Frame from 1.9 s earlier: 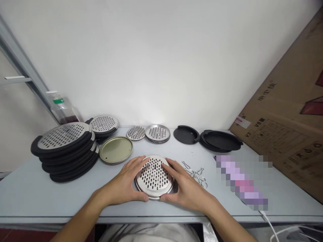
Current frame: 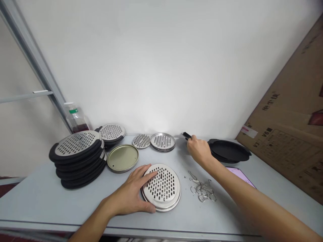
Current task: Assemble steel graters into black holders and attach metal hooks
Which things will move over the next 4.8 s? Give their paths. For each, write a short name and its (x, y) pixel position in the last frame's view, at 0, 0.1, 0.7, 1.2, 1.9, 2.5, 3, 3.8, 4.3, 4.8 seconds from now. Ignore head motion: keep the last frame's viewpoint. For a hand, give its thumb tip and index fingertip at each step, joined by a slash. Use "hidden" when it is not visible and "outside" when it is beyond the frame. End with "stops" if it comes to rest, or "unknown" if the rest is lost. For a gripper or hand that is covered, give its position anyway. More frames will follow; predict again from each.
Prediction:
round perforated steel grater: (161, 186) (161, 186) (161, 186) (161, 186) (161, 186) (166, 199) (198, 191) (178, 185) (169, 183) (168, 182)
round black plastic holder: (191, 138) (191, 139) (162, 178) (161, 176) (157, 171) (157, 170) (156, 172) (154, 185) (151, 184) (151, 185)
left hand: (154, 215)/(156, 172) (154, 215)/(155, 170) (153, 214)/(144, 158) (152, 193)/(151, 167) (153, 185)/(147, 176) (155, 183)/(144, 178) (155, 190)/(145, 180) (148, 210)/(152, 163) (155, 212)/(156, 171) (157, 213)/(160, 176)
right hand: (190, 146)/(191, 145) (195, 144)/(195, 146) (186, 198)/(176, 191) (175, 207)/(180, 168) (170, 179)/(179, 159) (181, 177)/(179, 164) (212, 177)/(204, 166) (190, 203)/(185, 173) (176, 205)/(177, 175) (178, 207)/(175, 173)

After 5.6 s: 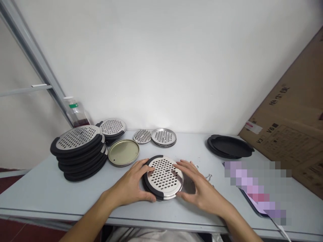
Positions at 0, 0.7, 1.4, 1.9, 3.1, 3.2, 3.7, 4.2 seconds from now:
round perforated steel grater: (165, 177) (164, 177) (164, 176) (163, 176) (165, 172) (170, 171) (173, 158) hidden
round black plastic holder: (150, 180) (151, 180) (152, 180) (151, 179) (156, 179) (159, 175) (165, 172) (164, 173)
left hand: (155, 204)/(154, 171) (156, 203)/(156, 169) (156, 204)/(158, 169) (156, 204)/(158, 169) (152, 188)/(152, 167) (152, 181)/(151, 167) (147, 168)/(147, 156) (149, 167)/(150, 157)
right hand: (179, 193)/(174, 166) (175, 196)/(172, 168) (172, 197)/(171, 170) (168, 197)/(170, 171) (182, 179)/(178, 168) (184, 177)/(181, 166) (186, 175)/(182, 158) (178, 180)/(178, 161)

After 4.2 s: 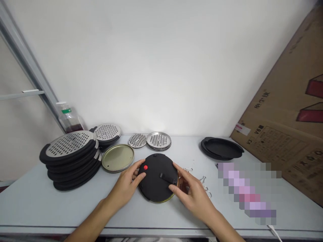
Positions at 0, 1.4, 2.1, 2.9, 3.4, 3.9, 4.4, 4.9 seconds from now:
metal wire hook: hidden hidden hidden (186, 188) (186, 189) (185, 186) (154, 179) (154, 181)
small metal clip hook: hidden hidden hidden (189, 179) (189, 180) (188, 180) (177, 174) (161, 180)
left hand: (144, 172)/(145, 162) (149, 194)/(151, 171) (149, 201)/(154, 172) (196, 192)/(186, 185) (189, 193)/(186, 188) (187, 190)/(184, 188) (154, 177)/(152, 179) (150, 182)/(151, 183)
right hand: (172, 184)/(172, 164) (170, 199)/(164, 191) (197, 183)/(188, 178) (191, 180)/(189, 183) (194, 181)/(190, 182) (192, 180)/(191, 185) (180, 175)/(179, 181) (166, 183)/(164, 184)

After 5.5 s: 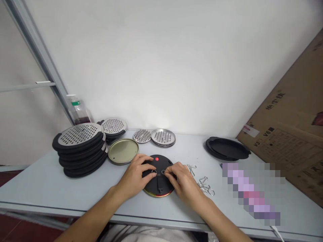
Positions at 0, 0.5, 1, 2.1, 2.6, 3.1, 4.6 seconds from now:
metal wire hook: (157, 173) (157, 173) (159, 171) (160, 169) stops
small metal clip hook: (164, 172) (163, 172) (163, 171) (162, 171) (164, 164) (164, 166) (162, 169)
left hand: (154, 172)/(157, 170) (155, 172)/(157, 174) (158, 171)/(159, 172) (159, 167)/(160, 173) (159, 167)/(159, 160) (159, 167)/(161, 165) (155, 164)/(157, 166)
right hand: (169, 173)/(166, 176) (170, 172)/(163, 173) (169, 171)/(164, 173) (166, 174)/(157, 166) (170, 169)/(162, 165) (168, 170)/(161, 172) (165, 171)/(159, 171)

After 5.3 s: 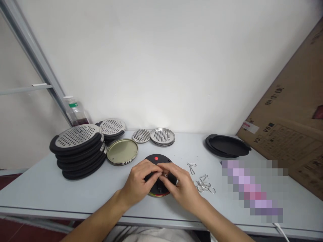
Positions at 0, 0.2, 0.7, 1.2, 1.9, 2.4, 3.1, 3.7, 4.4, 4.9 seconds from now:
round black plastic holder: (158, 174) (158, 174) (158, 174) (158, 175) (162, 179) (163, 179) (161, 175) stops
metal wire hook: (163, 173) (161, 172) (162, 174) (164, 177) (168, 180) (166, 177) (165, 189) (162, 195) (162, 188) (162, 188)
small metal clip hook: (166, 174) (164, 173) (165, 174) (167, 178) (171, 181) (169, 177) (168, 190) (165, 195) (165, 188) (165, 188)
left hand: (159, 172)/(164, 172) (157, 172)/(162, 172) (157, 174)/(162, 174) (154, 200)/(159, 168) (154, 202)/(164, 178) (162, 209)/(163, 181) (157, 187)/(161, 184) (156, 193)/(161, 196) (156, 187)/(162, 189) (158, 187)/(163, 190)
right hand: (164, 176)/(158, 168) (166, 174)/(162, 175) (166, 178)/(160, 174) (170, 178)/(167, 181) (173, 182)/(172, 186) (172, 178)/(171, 183) (172, 191)/(165, 191) (171, 196)/(166, 198) (172, 191)/(166, 196) (173, 191)/(165, 193)

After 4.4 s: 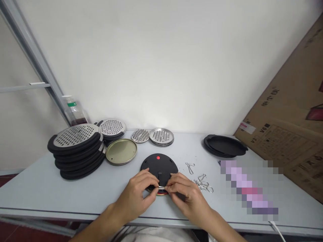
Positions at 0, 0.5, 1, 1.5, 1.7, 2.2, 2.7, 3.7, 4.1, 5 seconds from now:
metal wire hook: (161, 188) (161, 187) (161, 187) (162, 187) (162, 188) (163, 188) (164, 187) (152, 180) (155, 182) (158, 182)
small metal clip hook: (164, 188) (164, 188) (164, 187) (164, 187) (165, 188) (165, 188) (167, 187) (154, 182) (157, 183) (160, 183)
left hand: (155, 187)/(161, 189) (157, 187)/(162, 189) (157, 187)/(162, 190) (157, 188)/(161, 191) (157, 187)/(161, 192) (159, 189)/(161, 195) (162, 187)/(163, 196) (149, 179)/(152, 181) (151, 180)/(156, 183) (153, 182)/(159, 184)
right hand: (171, 190)/(165, 196) (172, 190)/(164, 193) (171, 189)/(164, 191) (172, 190)/(164, 191) (172, 190)/(164, 193) (172, 190)/(168, 196) (173, 187)/(172, 195) (159, 183)/(154, 187) (163, 183)/(157, 186) (168, 183)/(161, 185)

